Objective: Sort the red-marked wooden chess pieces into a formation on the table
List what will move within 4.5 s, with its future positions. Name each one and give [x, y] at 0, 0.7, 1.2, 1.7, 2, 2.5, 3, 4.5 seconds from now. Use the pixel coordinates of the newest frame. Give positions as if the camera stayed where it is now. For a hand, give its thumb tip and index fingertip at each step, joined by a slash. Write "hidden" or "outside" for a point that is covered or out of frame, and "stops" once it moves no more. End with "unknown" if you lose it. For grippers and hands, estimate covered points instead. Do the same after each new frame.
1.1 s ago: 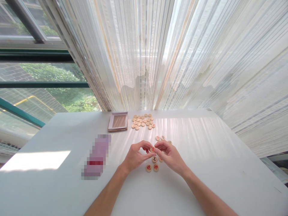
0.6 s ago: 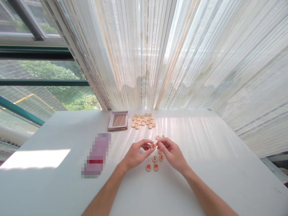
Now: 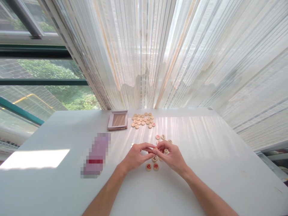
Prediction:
left hand: [156, 154]/[157, 148] [154, 151]/[155, 145] [152, 147]/[154, 143] [153, 148]/[153, 146] [151, 144]/[154, 147] [153, 147]/[154, 143] [155, 153]/[155, 145] [153, 149]/[155, 143]

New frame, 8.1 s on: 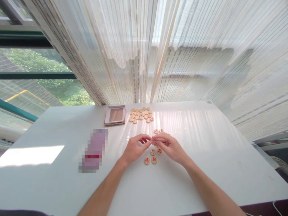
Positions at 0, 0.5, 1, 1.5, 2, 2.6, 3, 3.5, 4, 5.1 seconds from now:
left hand: [152, 142]/[152, 139] [151, 142]/[152, 139] [151, 143]/[151, 142] [150, 145]/[152, 143] [151, 147]/[153, 146] [151, 151]/[153, 147] [152, 151]/[153, 147] [152, 151]/[152, 147] [150, 149]/[153, 147] [150, 145]/[153, 145]
right hand: [157, 141]/[152, 138] [162, 135]/[159, 134] [164, 134]/[161, 133] [165, 143]/[165, 146] [164, 151]/[168, 155] [162, 150]/[174, 156] [162, 150]/[173, 155] [162, 150]/[173, 154] [162, 150]/[173, 154] [162, 145]/[172, 150]

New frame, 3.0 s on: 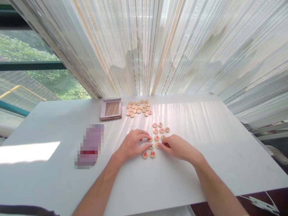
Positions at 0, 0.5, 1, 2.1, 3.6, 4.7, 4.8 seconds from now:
round wooden chess piece with black character: [146, 114] [146, 114] [146, 114] [146, 114] [144, 114] [148, 129] [153, 125]
left hand: [151, 145]/[151, 141] [150, 145]/[151, 141] [149, 143]/[151, 141] [149, 139]/[152, 139] [140, 131]/[143, 129] [143, 130]/[145, 127] [142, 129]/[144, 127]
right hand: [161, 144]/[173, 149] [161, 144]/[173, 148] [161, 144]/[173, 148] [161, 139]/[172, 144] [149, 118]/[144, 116] [152, 129]/[149, 127] [157, 126]/[155, 123]

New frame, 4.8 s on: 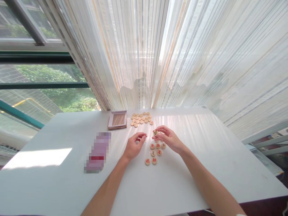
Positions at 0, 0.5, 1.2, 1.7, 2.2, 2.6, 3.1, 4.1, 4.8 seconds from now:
round wooden chess piece with black character: [155, 133] [165, 128] [150, 141] [150, 141] [151, 140] [151, 140] [153, 142] [151, 140] [149, 141]
left hand: [146, 137]/[147, 135] [145, 136]/[146, 136] [150, 142]/[150, 140] [151, 144]/[151, 138] [150, 143]/[151, 138] [151, 144]/[152, 138] [153, 146]/[154, 140] [151, 144]/[151, 138] [151, 143]/[149, 140]
right hand: [158, 133]/[157, 131] [166, 129]/[166, 128] [152, 144]/[151, 142] [153, 142]/[151, 141] [153, 142]/[151, 140] [153, 143]/[152, 141] [152, 143]/[154, 144] [153, 143]/[151, 140] [153, 145]/[149, 141]

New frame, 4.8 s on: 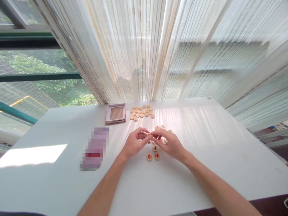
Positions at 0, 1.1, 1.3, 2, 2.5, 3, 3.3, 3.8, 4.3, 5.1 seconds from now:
round wooden chess piece with black character: [150, 135] [151, 134] [151, 133] [154, 139] [155, 138] [152, 135] stops
left hand: [153, 137]/[150, 134] [150, 135]/[151, 130] [151, 135]/[150, 129] [157, 143]/[157, 137] [156, 142]/[155, 135] [153, 138]/[152, 133] [153, 138]/[153, 133] [154, 138]/[152, 136] [151, 134]/[153, 135] [154, 139]/[154, 134]
right hand: [154, 139]/[150, 135] [161, 131]/[158, 128] [166, 126]/[163, 124] [155, 137]/[157, 140] [158, 134]/[156, 138] [161, 132]/[158, 130] [157, 138]/[154, 136] [156, 141]/[152, 139] [156, 139]/[152, 136] [157, 137]/[154, 135]

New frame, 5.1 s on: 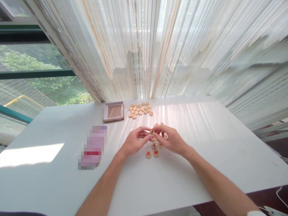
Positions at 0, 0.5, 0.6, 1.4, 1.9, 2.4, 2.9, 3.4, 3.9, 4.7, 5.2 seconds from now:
round wooden chess piece with black character: [152, 133] [152, 136] [152, 135] [148, 132] [145, 136] [145, 143] [147, 145] stops
left hand: [152, 136]/[152, 131] [155, 140]/[154, 134] [154, 140]/[154, 134] [149, 133]/[147, 131] [147, 137]/[146, 135] [147, 141]/[146, 141] [148, 143]/[147, 143] [149, 144]/[148, 145] [145, 135]/[146, 137] [143, 132]/[143, 134] [147, 143]/[147, 142]
right hand: [155, 134]/[152, 132] [153, 136]/[157, 137] [153, 135]/[157, 137] [157, 132]/[154, 132] [169, 116]/[168, 116] [170, 115]/[169, 116] [169, 116]/[169, 116] [169, 115]/[169, 116] [161, 115]/[158, 112] [158, 110]/[157, 109] [160, 119]/[156, 118]

